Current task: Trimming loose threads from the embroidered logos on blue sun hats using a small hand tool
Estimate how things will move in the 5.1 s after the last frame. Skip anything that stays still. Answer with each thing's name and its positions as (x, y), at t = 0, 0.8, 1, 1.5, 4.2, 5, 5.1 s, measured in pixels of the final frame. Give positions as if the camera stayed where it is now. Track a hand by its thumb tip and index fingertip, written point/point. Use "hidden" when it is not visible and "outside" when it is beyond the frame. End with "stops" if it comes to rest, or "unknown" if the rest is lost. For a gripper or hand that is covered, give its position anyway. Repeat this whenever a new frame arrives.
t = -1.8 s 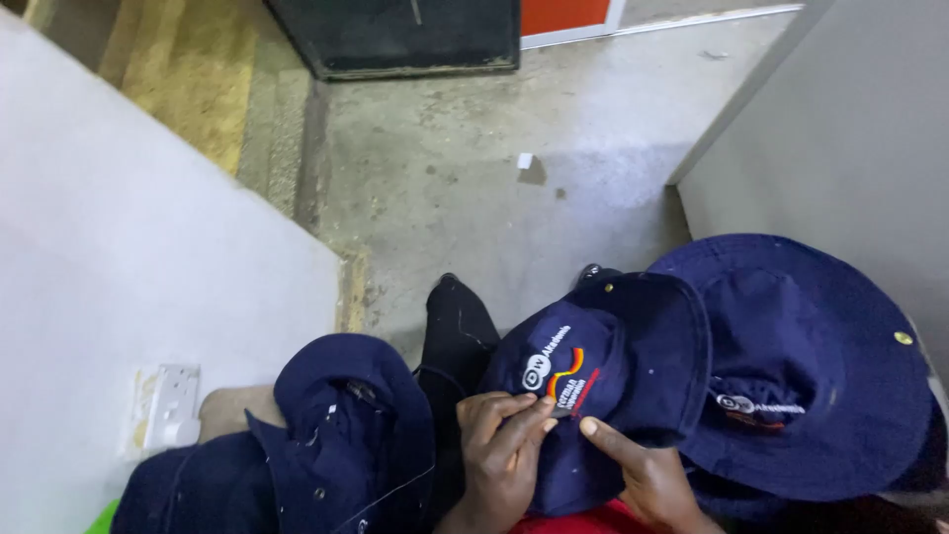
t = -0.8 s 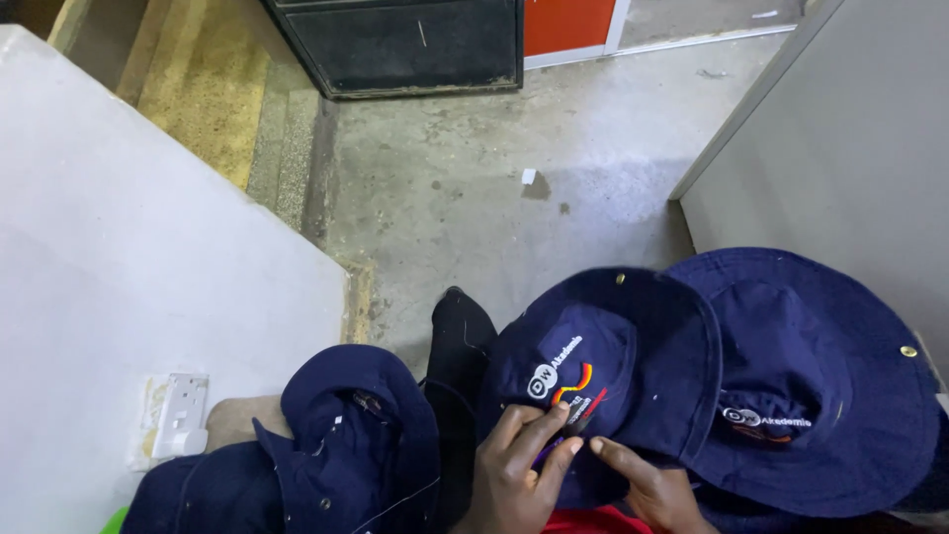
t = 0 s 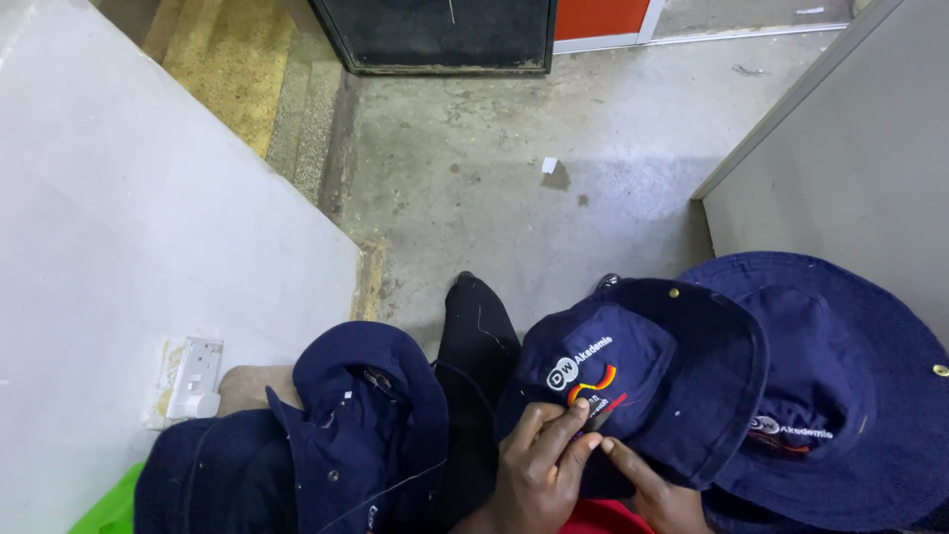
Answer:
navy sun hat with embroidered logo: (633, 380) (637, 370) (640, 377) (636, 375) (651, 389) stops
right hand: (614, 459)/(613, 435) (639, 473)/(608, 439) (608, 459)/(609, 433) (635, 469)/(604, 442) (611, 455)/(637, 423) (607, 460)/(615, 424) (606, 465)/(612, 433)

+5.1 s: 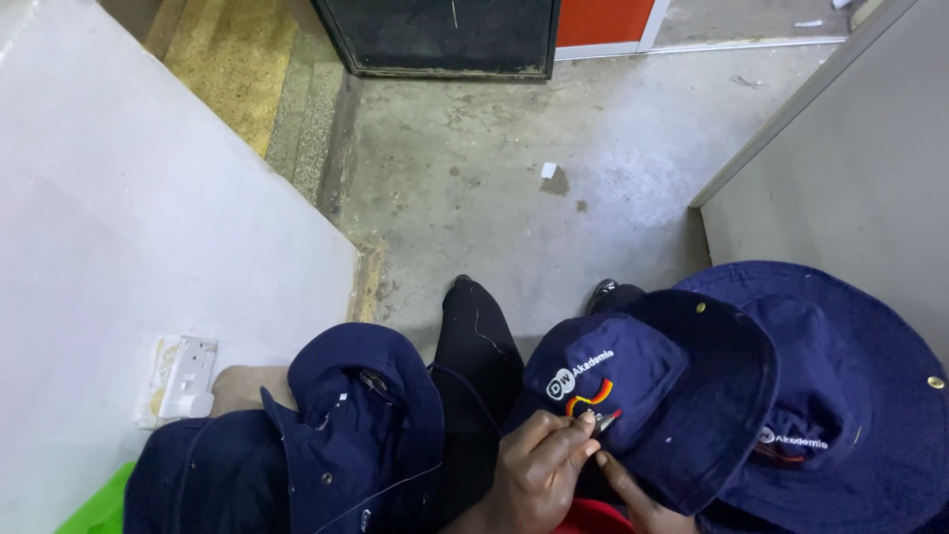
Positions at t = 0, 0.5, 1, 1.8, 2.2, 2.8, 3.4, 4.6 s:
small purple thread snips: (595, 430) (578, 415) (580, 418) (570, 431) (570, 434) (570, 436) (578, 424) (572, 429)
left hand: (593, 438)/(593, 419) (575, 426)/(568, 403) (574, 429)/(574, 407) (570, 440)/(573, 410) (567, 440)/(572, 411) (572, 442)/(572, 411) (576, 434)/(577, 409) (569, 437)/(567, 409)
right hand: (602, 467)/(609, 434) (618, 473)/(609, 449) (614, 483)/(613, 447) (646, 503)/(644, 479) (649, 492)/(626, 457) (645, 499)/(631, 467) (634, 510)/(636, 464) (654, 492)/(631, 464)

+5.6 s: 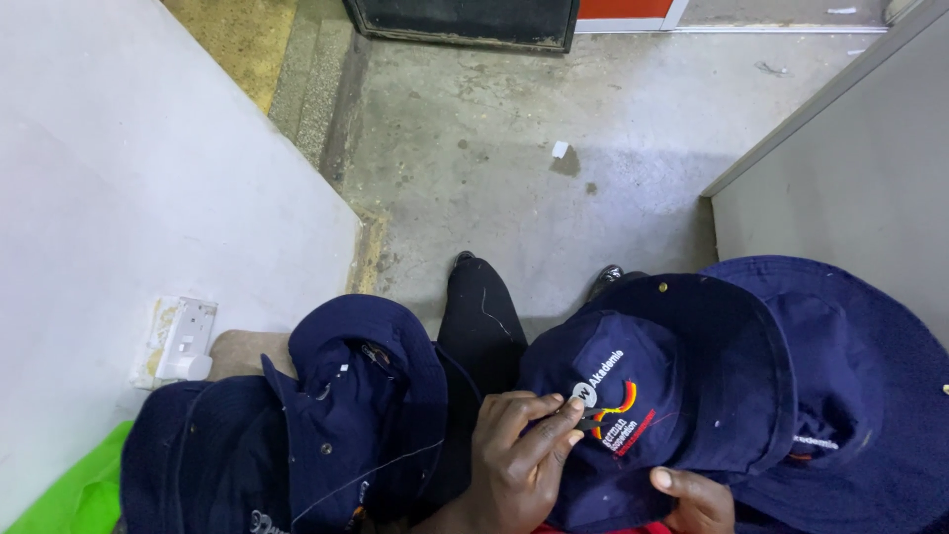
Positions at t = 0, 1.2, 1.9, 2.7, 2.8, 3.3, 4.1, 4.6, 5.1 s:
small purple thread snips: (583, 424) (587, 438) (579, 443) (578, 446) stops
left hand: (576, 431)/(579, 402) (582, 444)/(588, 401) (578, 450)/(588, 407) (580, 450)/(590, 405) stops
right hand: (656, 481)/(628, 450) (665, 483)/(627, 451) (664, 491)/(643, 458) (646, 513)/(665, 488) (660, 498)/(648, 463) (663, 488)/(628, 442) (652, 488)/(610, 457) (665, 489)/(627, 446) unknown

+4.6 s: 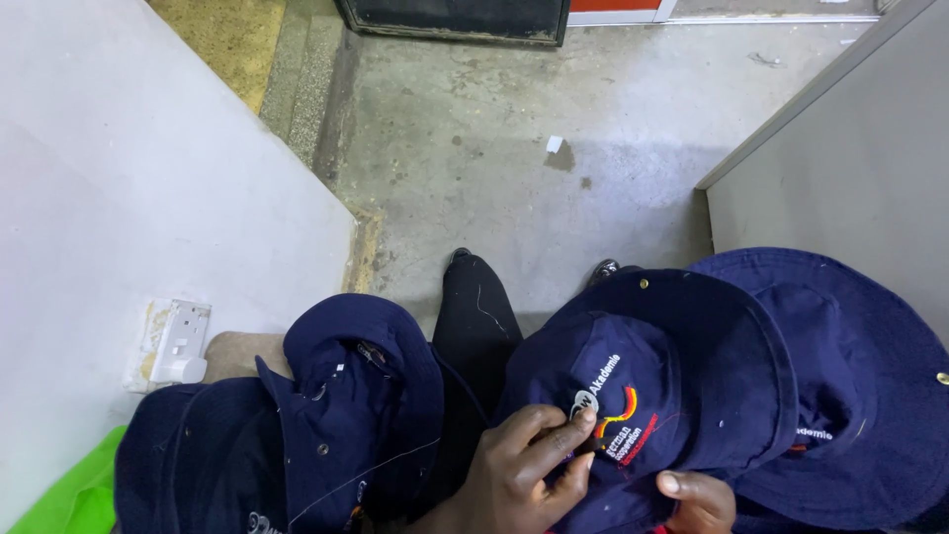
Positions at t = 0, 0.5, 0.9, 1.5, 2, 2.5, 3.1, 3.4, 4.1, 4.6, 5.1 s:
navy sun hat with embroidered logo: (647, 389) (646, 390) (646, 390) (645, 386) (645, 389) (633, 392) (632, 397) (628, 393) (628, 389) (620, 394) (626, 384)
small purple thread snips: (578, 451) (580, 453) (590, 444) (584, 432) (583, 437) (586, 433) (597, 445) (551, 432) (562, 415) (594, 460) (568, 436)
left hand: (581, 455)/(588, 411) (583, 453)/(590, 413) (589, 450)/(591, 412) (578, 443)/(584, 413) (578, 438)/(590, 414) (586, 443)/(587, 408) (591, 450)/(605, 422) (579, 451)/(583, 410) (560, 428)/(576, 396) (597, 443)/(606, 435) (540, 481)/(561, 461)

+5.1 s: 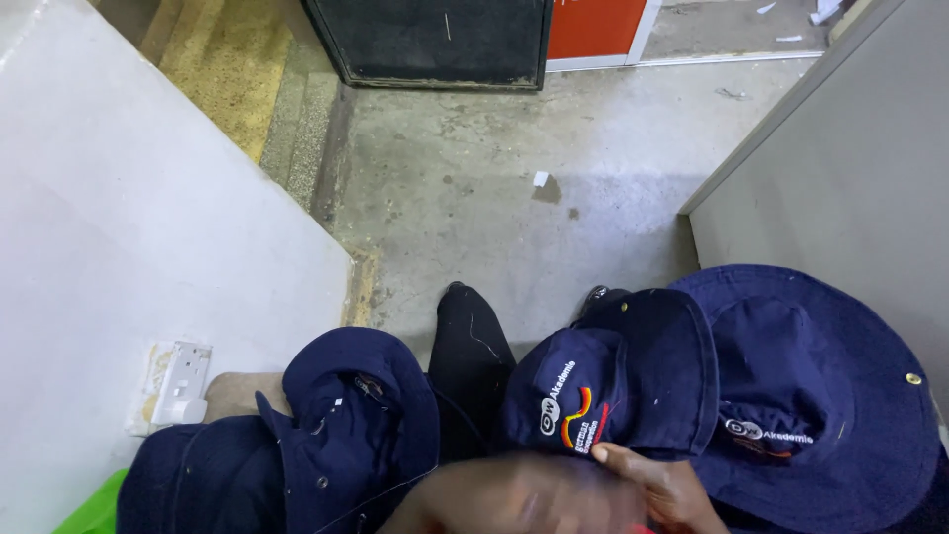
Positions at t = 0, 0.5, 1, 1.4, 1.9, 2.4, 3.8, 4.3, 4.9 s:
navy sun hat with embroidered logo: (608, 389) (610, 397) (609, 400) (647, 390) (670, 391) (640, 408) (638, 392) (641, 393) (614, 397)
small purple thread snips: (546, 438) (521, 418) (579, 438) (595, 439) (597, 434) (549, 420) (580, 430) (579, 430) (534, 421)
left hand: (530, 490)/(548, 468) (548, 410)/(551, 381) (570, 453)/(573, 407) (581, 447)/(590, 415) (582, 443)/(591, 415) (547, 432)/(545, 394) (575, 441)/(571, 409) (570, 440)/(569, 404) (531, 427)/(555, 408)
right hand: (601, 458)/(593, 433) (611, 458)/(590, 430) (603, 459)/(598, 424) (604, 456)/(600, 433) (614, 454)/(606, 432) (628, 439)/(611, 418) (607, 471)/(613, 432) (631, 449)/(604, 411) (643, 436)/(600, 424)

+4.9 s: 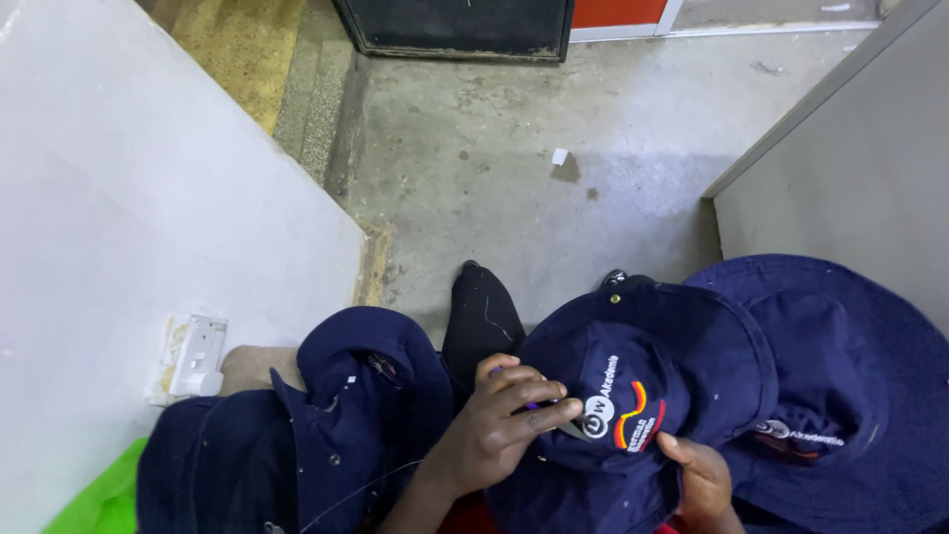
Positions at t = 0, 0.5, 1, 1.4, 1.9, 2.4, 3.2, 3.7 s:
navy sun hat with embroidered logo: (635, 398) (629, 401) (617, 406) (615, 407) (619, 405) (623, 406) stops
right hand: (663, 440)/(619, 424) (663, 439)/(618, 428) (652, 441)/(611, 422) (652, 444)/(609, 427) (656, 443)/(612, 426) (657, 447)/(618, 428) (648, 461)/(613, 432) (650, 466)/(613, 435)

